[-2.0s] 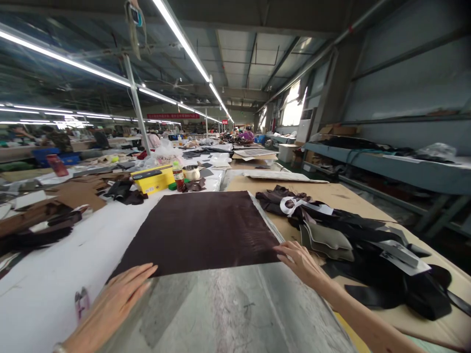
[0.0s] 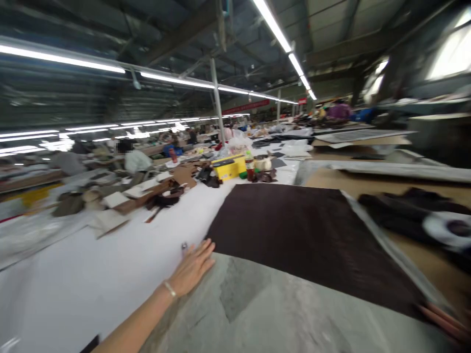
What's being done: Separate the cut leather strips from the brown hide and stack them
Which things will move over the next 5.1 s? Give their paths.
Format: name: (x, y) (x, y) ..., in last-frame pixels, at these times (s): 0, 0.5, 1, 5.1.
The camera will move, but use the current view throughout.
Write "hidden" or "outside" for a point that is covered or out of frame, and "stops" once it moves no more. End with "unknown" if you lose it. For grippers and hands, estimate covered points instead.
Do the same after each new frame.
dark brown leather strip: (302, 272) (272, 261) (279, 263) (279, 263)

